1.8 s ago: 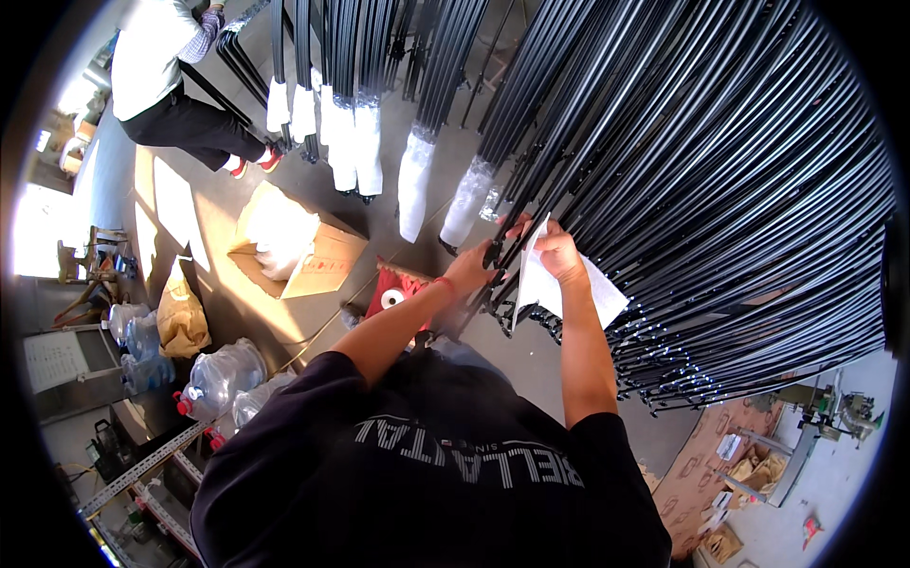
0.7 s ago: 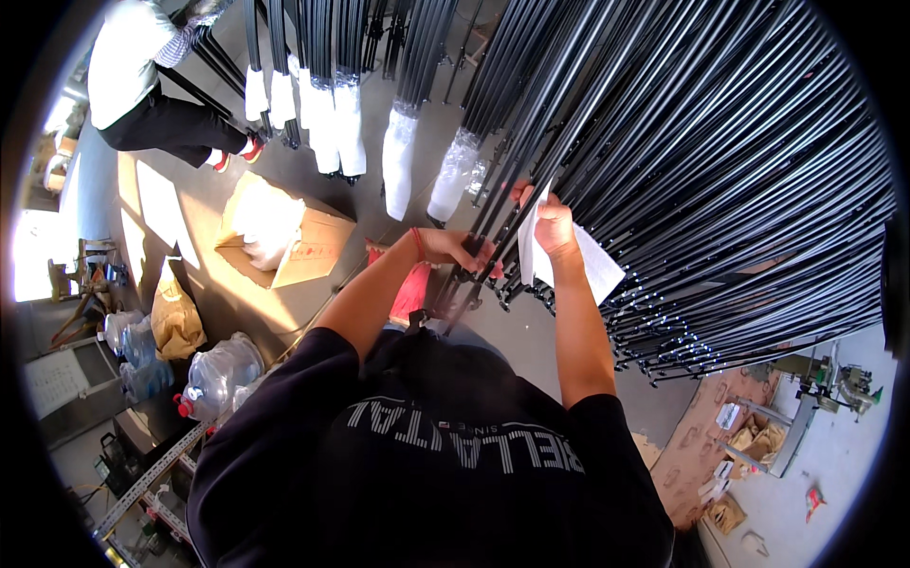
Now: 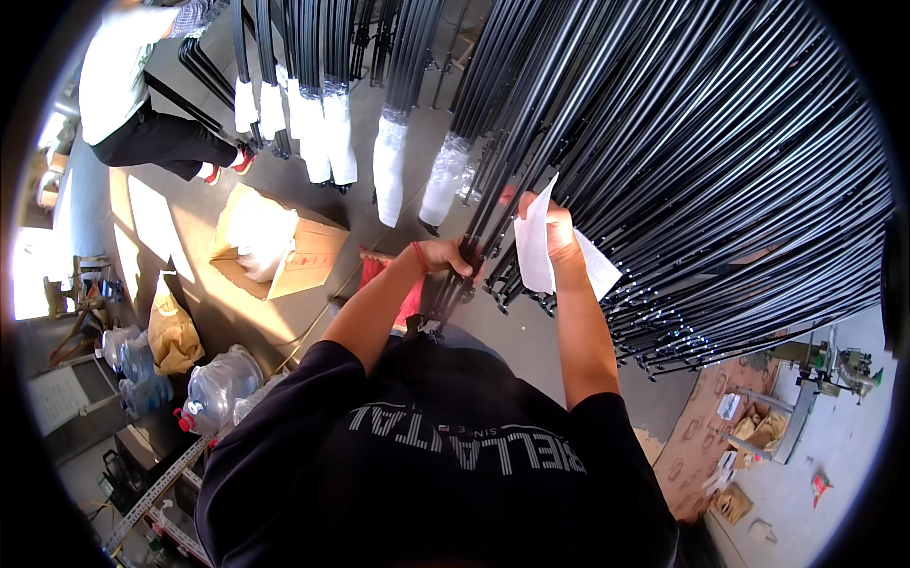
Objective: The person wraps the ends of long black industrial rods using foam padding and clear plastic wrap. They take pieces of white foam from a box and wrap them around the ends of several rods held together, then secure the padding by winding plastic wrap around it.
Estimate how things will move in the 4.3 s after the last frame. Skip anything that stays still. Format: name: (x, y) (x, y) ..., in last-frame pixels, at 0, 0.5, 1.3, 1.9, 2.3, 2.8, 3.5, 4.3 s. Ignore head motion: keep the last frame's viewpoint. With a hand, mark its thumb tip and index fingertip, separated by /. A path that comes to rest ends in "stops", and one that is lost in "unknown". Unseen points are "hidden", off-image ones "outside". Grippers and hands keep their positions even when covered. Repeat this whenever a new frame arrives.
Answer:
white foam sheet: (549, 247) (550, 260) (543, 264) (510, 276) (518, 270) (521, 276) (516, 286) (493, 297)
bunch of long black rods: (509, 168) (516, 163) (565, 47) (565, 47) (556, 53) (537, 117) (560, 61) (505, 141)
left hand: (468, 278)/(480, 268) (492, 236)/(508, 213) (500, 232)/(504, 208) (489, 220)/(493, 216) (501, 221)/(516, 214) (523, 198)/(529, 187) (505, 183)/(508, 178) (491, 193)/(505, 182)
right hand: (536, 214)/(532, 218) (536, 221)/(502, 198) (515, 218)/(513, 211) (485, 239)/(486, 230) (482, 253)/(483, 251) (540, 251)/(539, 247) (534, 223)/(543, 237) (489, 229)/(498, 234)

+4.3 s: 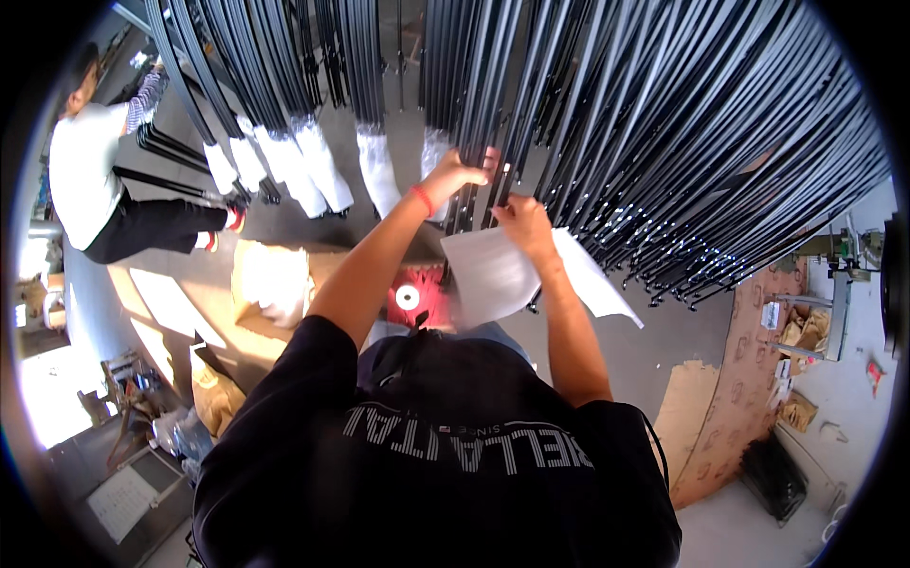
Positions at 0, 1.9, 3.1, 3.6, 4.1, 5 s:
white foam sheet: (519, 273) (503, 251) (549, 153) (520, 78) (502, 82) (465, 174)
bunch of long black rods: (483, 121) (499, 25) outside outside (464, 12) (448, 116)
black rod bundle with wrapped end: (441, 92) (441, 92) outside outside (301, 102) (301, 102)
black rod bundle with wrapped end: (367, 102) (367, 102) (367, 102) outside (257, 122) (257, 122)
left hand: (487, 174)/(497, 160) (471, 227)/(475, 197) unknown
right hand: (496, 209)/(506, 212) (467, 191)/(470, 188) (505, 62)/(507, 62) outside/(484, 3) outside/(454, 3) (441, 100)/(452, 105)

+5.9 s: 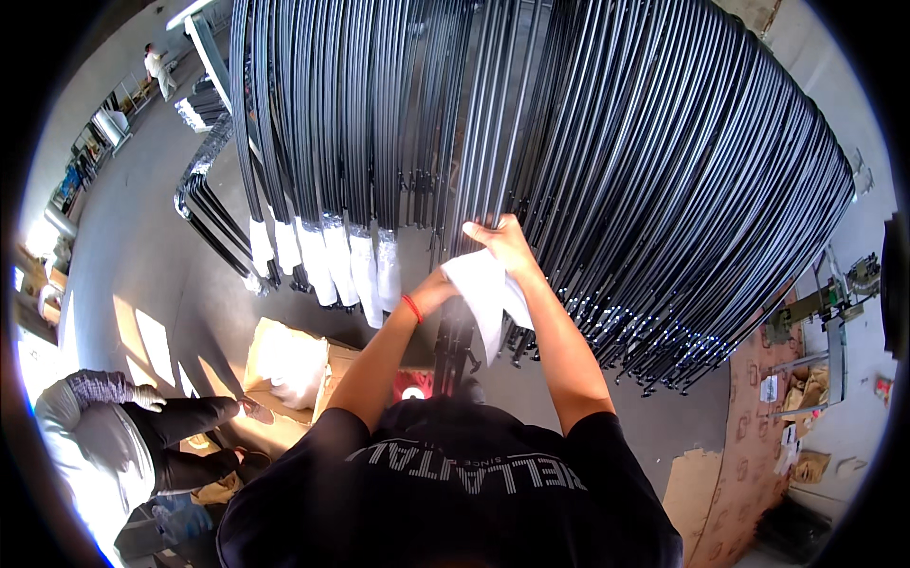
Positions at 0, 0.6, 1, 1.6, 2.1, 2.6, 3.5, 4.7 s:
white foam sheet: (489, 290) (477, 328) (474, 333) (496, 400) (493, 452) (473, 419) (453, 425) (422, 402)
bunch of long black rods: (481, 192) (481, 153) (480, 149) (459, 259) (455, 306) (454, 305) (458, 292) (449, 311)
left hand: (470, 281)/(477, 264) (469, 301)/(471, 289) (462, 304)/(468, 296) (468, 299)/(487, 300) (448, 307)/(478, 320) (453, 353)/(473, 336) (435, 305)/(476, 334) (416, 379)/(458, 356)
right hand: (467, 226)/(468, 230) (467, 259)/(468, 271) (458, 254)/(464, 252) (498, 339)/(499, 331) (472, 428)/(469, 429) (473, 373)/(471, 370) (464, 414)/(471, 396) (445, 377)/(453, 369)

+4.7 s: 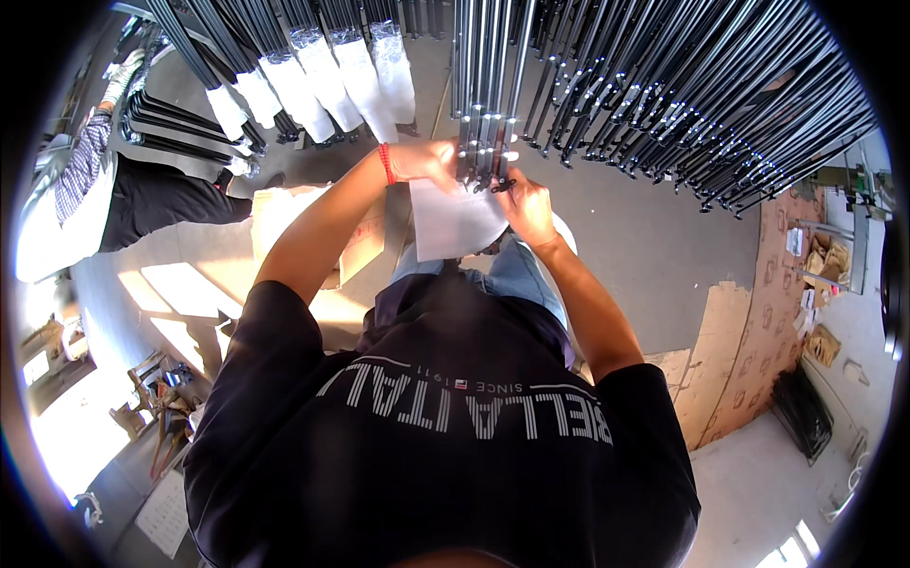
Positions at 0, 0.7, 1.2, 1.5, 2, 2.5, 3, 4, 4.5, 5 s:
white foam sheet: (472, 222) (470, 218) (463, 215) (471, 211) (490, 194) (495, 181) (524, 171) (528, 179) (533, 172) (519, 178)
bunch of long black rods: (488, 97) (480, 85) (482, 75) (482, 72) (497, 53) (496, 43) (493, 32) (498, 41) (494, 35) (500, 29)
left hand: (462, 191)/(511, 151) (439, 163)/(487, 143) (450, 192)/(484, 142) (452, 173)/(479, 156) (459, 146)/(485, 128) (450, 125)/(469, 114) (456, 128)/(466, 123) (465, 115)/(482, 104) (486, 93)/(479, 88) (484, 107)/(473, 106)
right hand: (494, 184)/(503, 171) (495, 189)/(494, 185) (500, 172)/(501, 172) (501, 175)/(502, 173) (517, 146)/(521, 147) (517, 131)/(520, 133) (488, 58)/(487, 50) (506, 119)/(496, 105) (514, 132)/(513, 130) (511, 121)/(514, 127)

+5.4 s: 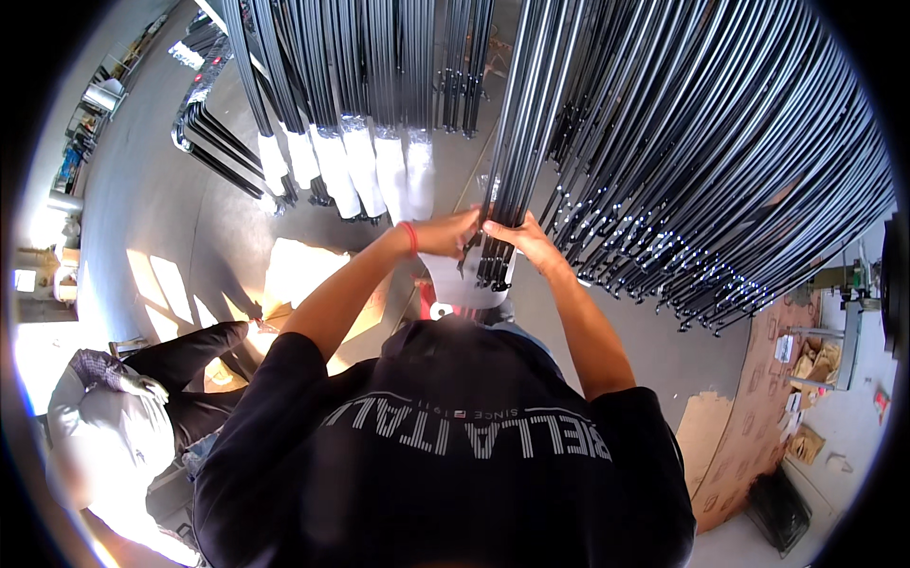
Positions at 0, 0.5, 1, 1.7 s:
white foam sheet: (476, 281) (473, 278) (466, 284) (505, 284)
bunch of long black rods: (523, 142) (520, 132) (529, 109) (539, 98)
left hand: (465, 255)/(496, 206) (466, 244)/(472, 222) (467, 241)/(466, 243) (476, 236)/(473, 238)

